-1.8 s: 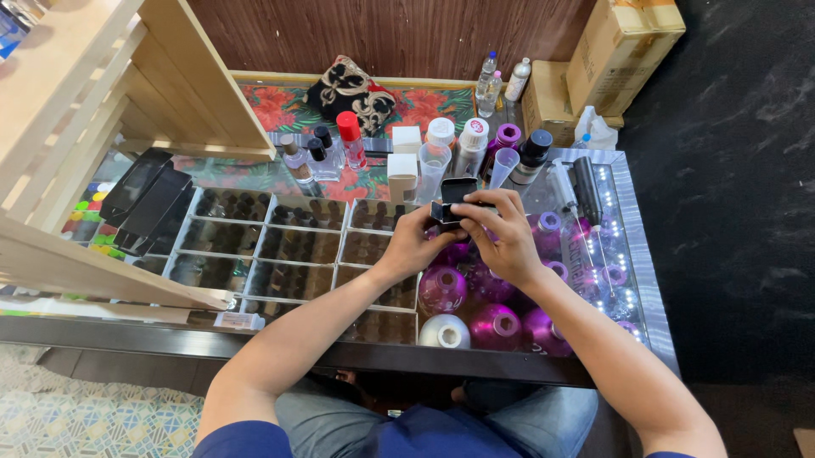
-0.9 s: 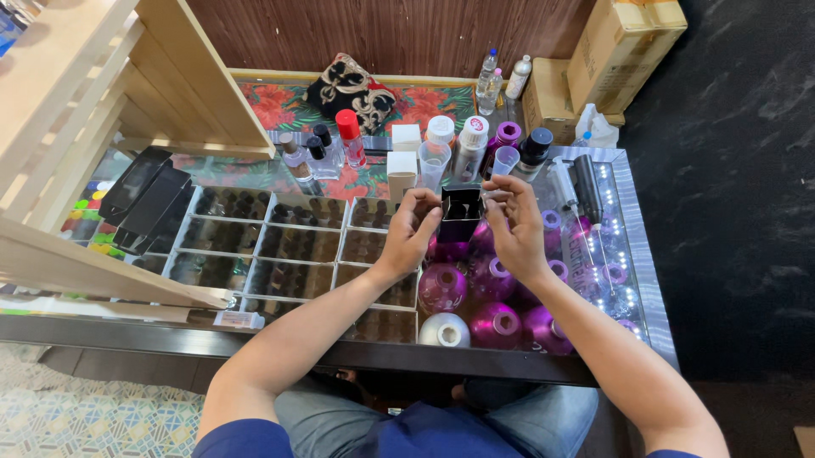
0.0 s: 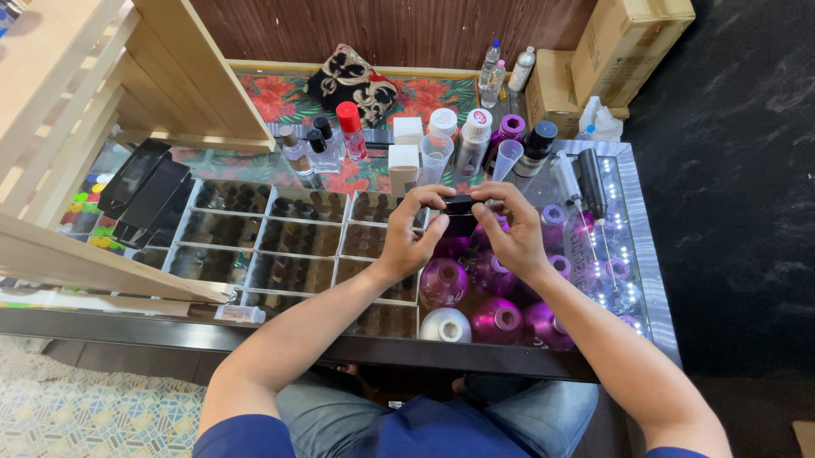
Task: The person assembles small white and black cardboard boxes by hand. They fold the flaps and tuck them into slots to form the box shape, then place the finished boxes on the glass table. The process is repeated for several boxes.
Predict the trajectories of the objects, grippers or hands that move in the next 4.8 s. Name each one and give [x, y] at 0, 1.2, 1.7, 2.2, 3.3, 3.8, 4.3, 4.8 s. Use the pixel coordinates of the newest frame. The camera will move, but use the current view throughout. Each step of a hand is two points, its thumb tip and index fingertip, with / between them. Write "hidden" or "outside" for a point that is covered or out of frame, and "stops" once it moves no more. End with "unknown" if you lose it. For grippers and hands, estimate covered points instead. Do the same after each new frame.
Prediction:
black cardboard box: [460, 216] [460, 215] [464, 219] [479, 220] [561, 178] stops
black cardboard box: [132, 177] [132, 177] [132, 177] [132, 177] [132, 177] [132, 177] [132, 177] [160, 176]
black cardboard box: [153, 204] [153, 204] [153, 204] [153, 204] [153, 204] [153, 204] [153, 204] [137, 225]
left hand: [446, 212]/[444, 207] [448, 212]/[451, 208] [471, 235]/[461, 197] [479, 235]/[472, 209] [481, 259]/[470, 239] [347, 195]/[336, 200] [224, 177]/[175, 162] [200, 180]/[157, 163]
right hand: [475, 204]/[473, 196] [472, 219]/[468, 208] [466, 238]/[464, 208] [473, 246]/[467, 199] [468, 228]/[477, 230] [365, 209]/[346, 180] [208, 198]/[180, 187] [172, 208]/[134, 199]

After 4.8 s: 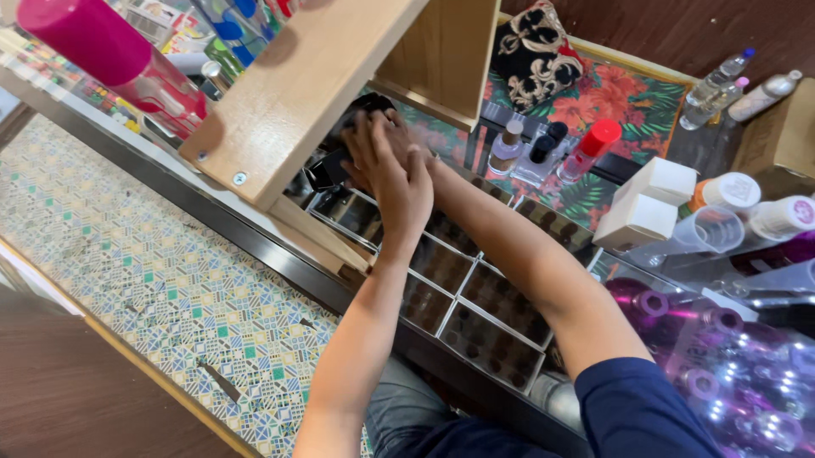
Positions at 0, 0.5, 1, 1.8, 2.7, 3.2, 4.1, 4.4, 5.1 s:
black cardboard box: [363, 117] [535, 260] [643, 314] [672, 301] [678, 306] [690, 319] [679, 328] stops
black cardboard box: [334, 165] [461, 207] [469, 211] stops
left hand: [411, 145]/[379, 113] [568, 253]/[541, 234] [638, 335]/[652, 282] [667, 299]/[653, 295] [689, 282]/[682, 287] [700, 311]/[751, 280] [695, 316]/[753, 290] [689, 316]/[748, 294] [680, 303]/[724, 281]
right hand: [359, 152]/[334, 133] [512, 289]/[526, 256] [622, 342]/[662, 288] [725, 328]/[759, 275] [721, 318]/[733, 308] [735, 320]/[747, 297] [744, 323]/[753, 316] [752, 329]/[752, 319] [723, 340]/[750, 313]

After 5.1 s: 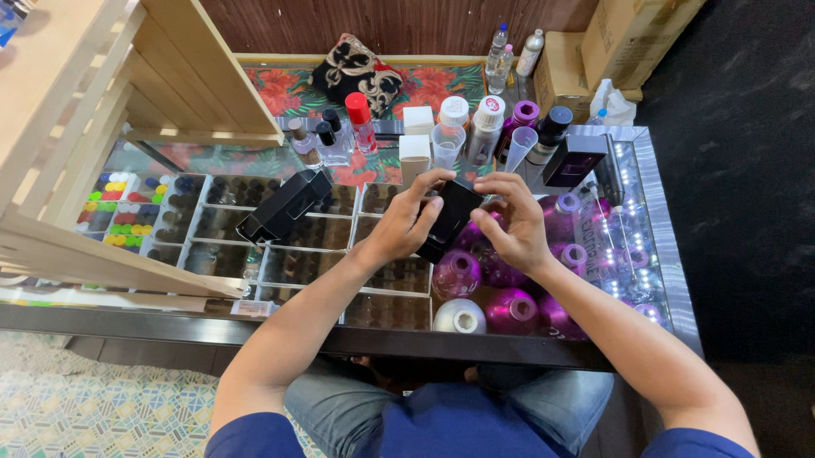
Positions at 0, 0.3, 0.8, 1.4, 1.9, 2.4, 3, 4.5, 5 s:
black cardboard box: [447, 219] [461, 202] [448, 214] [451, 205] [451, 213] [447, 216] [424, 216] [369, 232] [468, 219]
clear perfume bottle with black cap: [330, 146] [330, 146] [330, 146] [330, 146] [330, 146] [330, 146] [330, 146] [398, 201] [506, 186]
left hand: [438, 199]/[453, 171] [435, 196]/[428, 183] [465, 236]/[466, 179] [451, 231]/[451, 174] [450, 247]/[451, 175] [450, 245]/[452, 189] [428, 243]/[429, 193] [367, 265]/[362, 215] [486, 237]/[473, 193]
right hand: [471, 210]/[475, 184] [471, 218]/[487, 181] [481, 216]/[455, 208] [482, 219]/[470, 187] [460, 238]/[465, 183] [454, 235]/[468, 187] [450, 234]/[451, 204] [394, 210]/[404, 178] [508, 182]/[534, 156]

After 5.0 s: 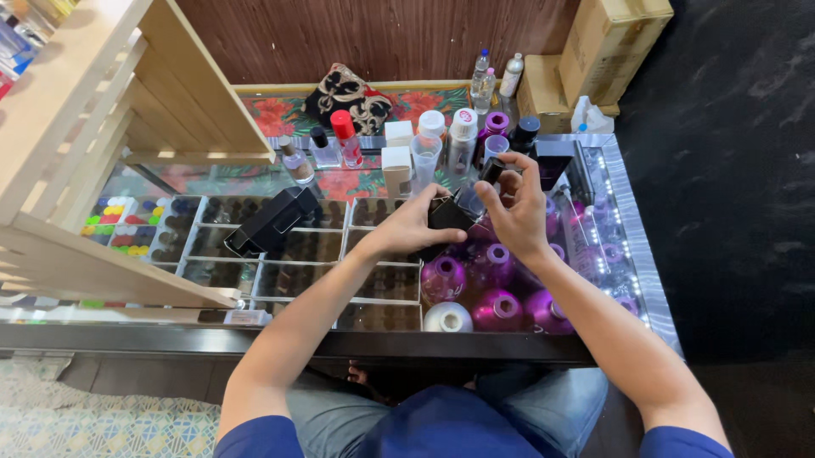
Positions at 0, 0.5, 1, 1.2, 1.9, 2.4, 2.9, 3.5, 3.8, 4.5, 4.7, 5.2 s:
black cardboard box: [446, 221] [446, 213] [445, 219] [446, 225] [453, 216] [454, 218] [455, 217] [454, 219] [455, 219] [456, 220] [461, 220] [469, 218]
clear perfume bottle with black cap: [479, 188] [468, 200] [459, 215] [457, 216] [455, 215] hidden hidden hidden hidden hidden hidden hidden
left hand: [462, 237]/[450, 198] [470, 229]/[453, 192] [472, 237]/[460, 211] [465, 249]/[464, 227] [467, 244]/[458, 229] [426, 206]/[460, 181] [448, 215]/[446, 198] [447, 219]/[438, 202] [447, 216]/[444, 209] [453, 220]/[448, 217] [450, 212]/[447, 208] [457, 220]/[457, 200]
right hand: [481, 184]/[503, 160] [463, 213]/[483, 185] [453, 229]/[464, 197] [454, 232]/[464, 196] [452, 227]/[453, 200] [497, 207]/[484, 174] [467, 209]/[467, 185] [471, 210]/[467, 199] [466, 211]/[464, 205] [465, 219]/[463, 214] [458, 224]/[463, 210] [461, 233]/[465, 203]

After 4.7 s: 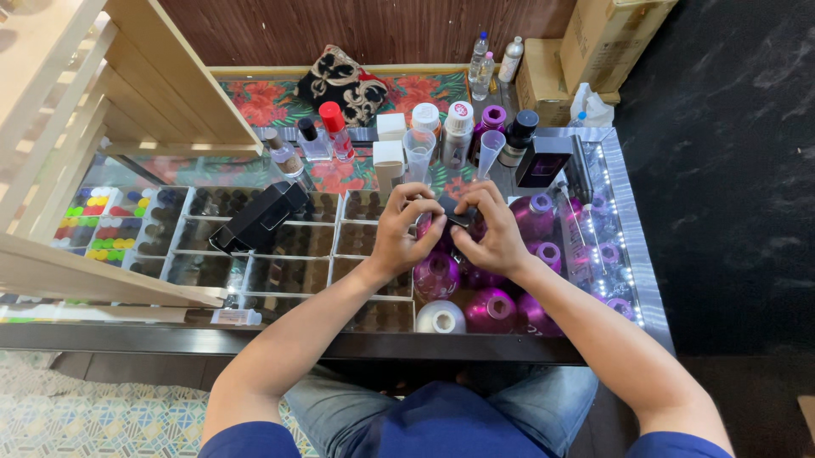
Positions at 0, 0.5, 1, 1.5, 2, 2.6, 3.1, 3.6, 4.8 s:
black cardboard box: [455, 221] [463, 219] [512, 192] [546, 171] [540, 169] [538, 177] [548, 177] stops
black cardboard box: [260, 216] [260, 216] [260, 216] [260, 216] [260, 216] [260, 216] [260, 216] [260, 216] [404, 254]
left hand: [443, 213]/[440, 209] [451, 221]/[451, 200] [490, 244]/[490, 201] [535, 239]/[523, 189] [545, 238]/[522, 176] [543, 239]/[524, 184] [535, 235]/[519, 182] [389, 234]/[380, 221] [419, 245]/[414, 224]
right hand: [452, 224]/[458, 210] [455, 234]/[459, 203] [493, 199]/[524, 160] [533, 180]/[572, 134] [526, 173]/[567, 124] [520, 172]/[563, 134] [514, 160]/[575, 113] [390, 217]/[376, 202] [433, 214]/[425, 200]

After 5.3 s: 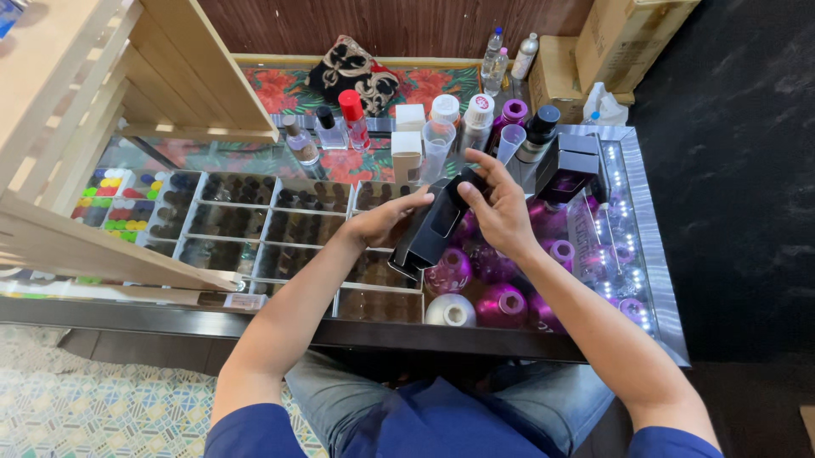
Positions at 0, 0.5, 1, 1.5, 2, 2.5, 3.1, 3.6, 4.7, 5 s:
black cardboard box: [433, 225] [434, 197] [432, 192] [434, 200] [436, 205] [432, 212] [401, 214] [330, 192] [417, 233] [429, 238]
clear perfume bottle with black cap: [330, 129] [330, 129] [330, 129] [330, 129] [330, 129] [330, 129] [330, 129] [325, 129] [468, 208] [484, 206]
left hand: [447, 193]/[441, 183] [441, 227]/[441, 172] [432, 220]/[434, 162] [436, 234]/[436, 168] [439, 235]/[438, 176] [429, 236]/[436, 190] [400, 233]/[403, 195] [335, 213]/[318, 181] [437, 249]/[432, 198] [464, 241]/[439, 219]
right hand: [467, 182]/[472, 149] [457, 198]/[457, 178] [460, 211]/[454, 215] [451, 223]/[448, 176] [446, 227]/[449, 175] [443, 232]/[444, 177] [417, 232]/[413, 190] [333, 145]/[307, 105] [470, 192]/[475, 165] [499, 186]/[504, 168]

